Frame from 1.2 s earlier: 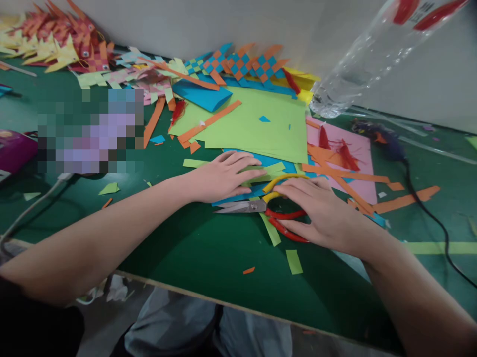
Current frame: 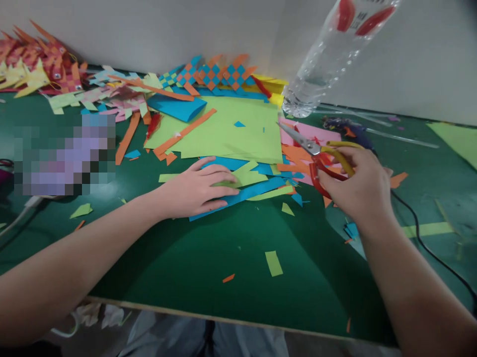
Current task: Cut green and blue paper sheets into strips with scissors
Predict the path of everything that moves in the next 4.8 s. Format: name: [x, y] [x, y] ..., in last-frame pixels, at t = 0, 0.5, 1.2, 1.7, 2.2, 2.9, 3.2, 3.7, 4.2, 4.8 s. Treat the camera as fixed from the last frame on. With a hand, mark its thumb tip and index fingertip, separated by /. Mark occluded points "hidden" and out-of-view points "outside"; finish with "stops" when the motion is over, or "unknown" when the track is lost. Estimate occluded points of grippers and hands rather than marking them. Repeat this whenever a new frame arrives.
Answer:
red and yellow handled scissors: [320, 155] [339, 152] [317, 164] [328, 172] stops
long blue paper sheet: [235, 165] [235, 165] [235, 165] [235, 165] [239, 167] [240, 163] [238, 164] [259, 169] [249, 187] [241, 177]
narrow blue paper strip: [240, 195] [224, 214] [207, 224] stops
bunch of green paper strips: [242, 177] [244, 182] [228, 195] [216, 207] stops
single green paper strip: [271, 193] [269, 206] [247, 236] stops
left hand: [228, 203]/[236, 196] [226, 216]/[237, 206] [227, 186]/[219, 194] [209, 163]/[209, 163] [206, 158]/[210, 162] [205, 150]/[213, 145] [203, 147]/[208, 132] [208, 152]/[208, 123] [231, 188]/[259, 168] [222, 179]/[252, 156]
right hand: [316, 168]/[326, 155] [329, 163]/[345, 157] [320, 174]/[323, 167] [259, 215]/[251, 185] [250, 225]/[244, 194] [273, 190]/[275, 165] [291, 177]/[287, 170] [304, 168]/[310, 158] [292, 194]/[289, 190] [288, 190]/[293, 180]

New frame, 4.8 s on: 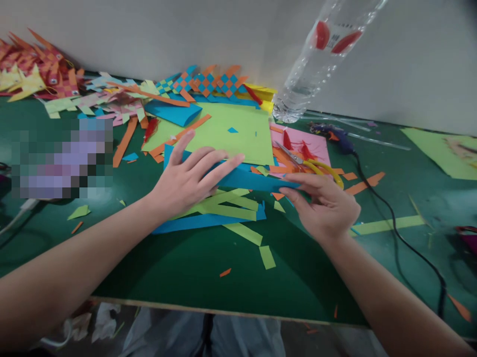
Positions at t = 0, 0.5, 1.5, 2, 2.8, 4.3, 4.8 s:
long blue paper sheet: [235, 176] [227, 163] [222, 171] [226, 180] [231, 178] [240, 192] [240, 196]
left hand: [218, 179]/[244, 157] [207, 171]/[228, 143] [203, 166]/[218, 159] [205, 168]/[221, 162] [222, 183]/[231, 160] [221, 180]/[218, 187] [221, 184]/[219, 190]
right hand: [279, 187]/[282, 178] [298, 170]/[298, 162] [286, 179]/[284, 164] [283, 185]/[270, 178] [262, 196]/[263, 190] [259, 202]/[257, 193] [268, 204]/[256, 204]

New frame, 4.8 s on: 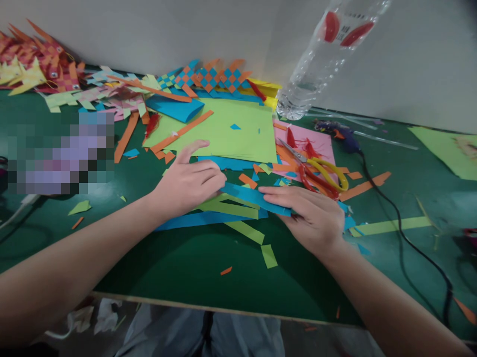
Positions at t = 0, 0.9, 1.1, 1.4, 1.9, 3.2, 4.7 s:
long blue paper sheet: [242, 193] [253, 176] [257, 174] [260, 174] [264, 173] [266, 172] [269, 151]
left hand: [224, 181]/[221, 188] [218, 169]/[220, 174] [216, 166]/[215, 172] [215, 166]/[213, 173] [215, 167]/[215, 175] [231, 184]/[220, 179] [224, 180]/[223, 168]
right hand: [271, 202]/[259, 202] [282, 185]/[280, 184] [287, 181]/[285, 180] [286, 180]/[288, 175] [289, 176]/[300, 169] [304, 162]/[311, 168] [259, 187]/[257, 173]

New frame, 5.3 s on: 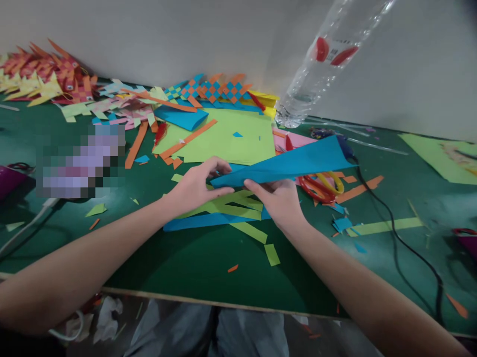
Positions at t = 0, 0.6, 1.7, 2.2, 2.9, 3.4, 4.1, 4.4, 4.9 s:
long blue paper sheet: [279, 166] [287, 162] [305, 179] [291, 169] [293, 168] [292, 167] [296, 169] [293, 165] [313, 173]
left hand: [236, 190]/[230, 173] [239, 186]/[229, 189] [241, 192]/[233, 192] [240, 196]/[230, 197] [238, 194]/[226, 201] [238, 194]/[228, 200] [236, 193]/[229, 200] [237, 193]/[227, 201] [246, 202]/[232, 203]
right hand: [242, 180]/[243, 178] [254, 178]/[254, 178] [242, 191]/[248, 187] [255, 176]/[252, 178] [256, 175]/[255, 174] [256, 174]/[256, 176] [256, 174]/[256, 178] [253, 178]/[252, 182] [241, 190]/[246, 198]

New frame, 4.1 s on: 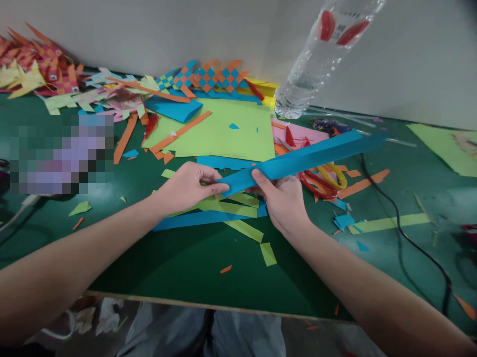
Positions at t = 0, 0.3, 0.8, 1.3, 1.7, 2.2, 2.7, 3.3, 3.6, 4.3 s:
long blue paper sheet: [294, 162] [291, 158] [313, 166] [328, 171] [313, 169] [294, 155] [284, 145] [286, 146] [284, 148] [289, 145]
left hand: [230, 188]/[222, 197] [231, 189]/[220, 198] [240, 198]/[225, 200] [239, 206]/[229, 192] [238, 204]/[230, 188] [239, 199]/[228, 201] [240, 206]/[227, 206] [239, 196]/[236, 189] [240, 196]/[237, 191] [237, 197]/[240, 195]
right hand: [251, 168]/[252, 172] [247, 172]/[248, 176] [234, 186]/[241, 194] [233, 189]/[242, 201] [234, 187]/[242, 198] [240, 181]/[247, 195] [234, 190]/[245, 202] [238, 184]/[243, 197] stops

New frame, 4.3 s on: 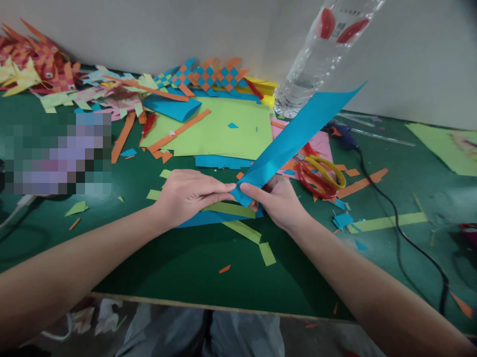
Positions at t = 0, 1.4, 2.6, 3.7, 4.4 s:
long blue paper sheet: [288, 144] [289, 144] [290, 145] [307, 150] [291, 162]
left hand: [236, 197]/[239, 194] [235, 196]/[236, 197] [228, 187]/[228, 194] [244, 214]/[236, 230] [244, 217]/[236, 232]
right hand: [237, 185]/[242, 196] [237, 183]/[243, 196] [239, 181]/[246, 195] [228, 195]/[237, 209] [234, 190]/[251, 197]

